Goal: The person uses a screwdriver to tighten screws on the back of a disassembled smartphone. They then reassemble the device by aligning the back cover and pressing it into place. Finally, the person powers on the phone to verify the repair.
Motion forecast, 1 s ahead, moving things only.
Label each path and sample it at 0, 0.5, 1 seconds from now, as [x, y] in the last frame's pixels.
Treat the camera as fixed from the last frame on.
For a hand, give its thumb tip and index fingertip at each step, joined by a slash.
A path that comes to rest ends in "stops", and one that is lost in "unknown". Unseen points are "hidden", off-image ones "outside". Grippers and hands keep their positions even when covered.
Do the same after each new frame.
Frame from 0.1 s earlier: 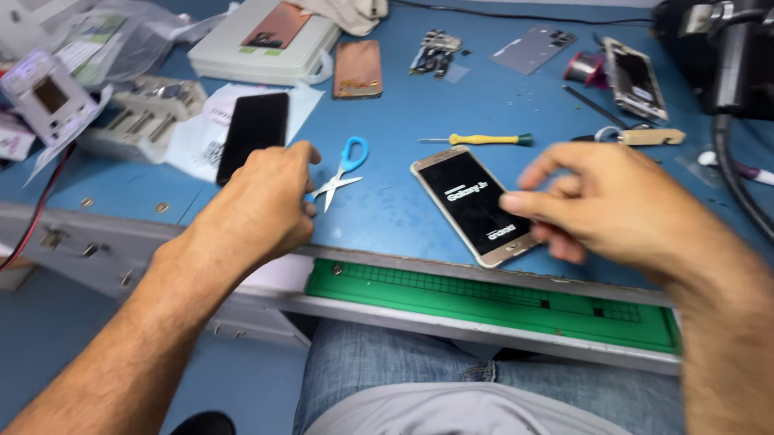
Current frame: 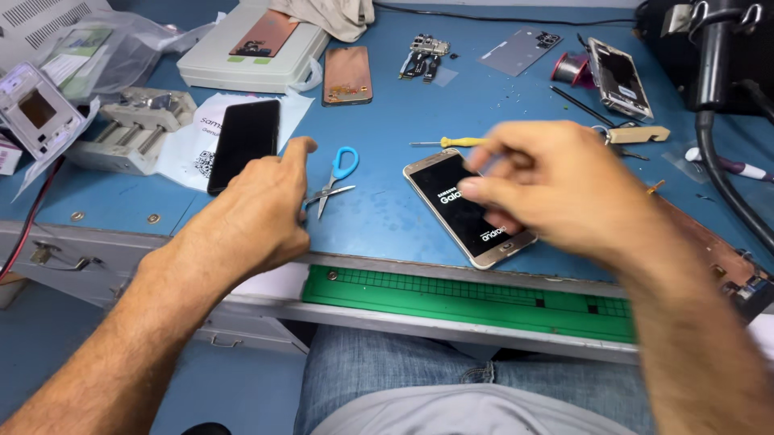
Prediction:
small scissors with blue handles: [329, 188] [316, 168] [346, 132]
left hand: [283, 219]/[300, 153] [290, 159]/[262, 111] [331, 131]/[333, 116]
right hand: [472, 193]/[477, 175] [380, 187]/[355, 150] [393, 193]/[383, 124]

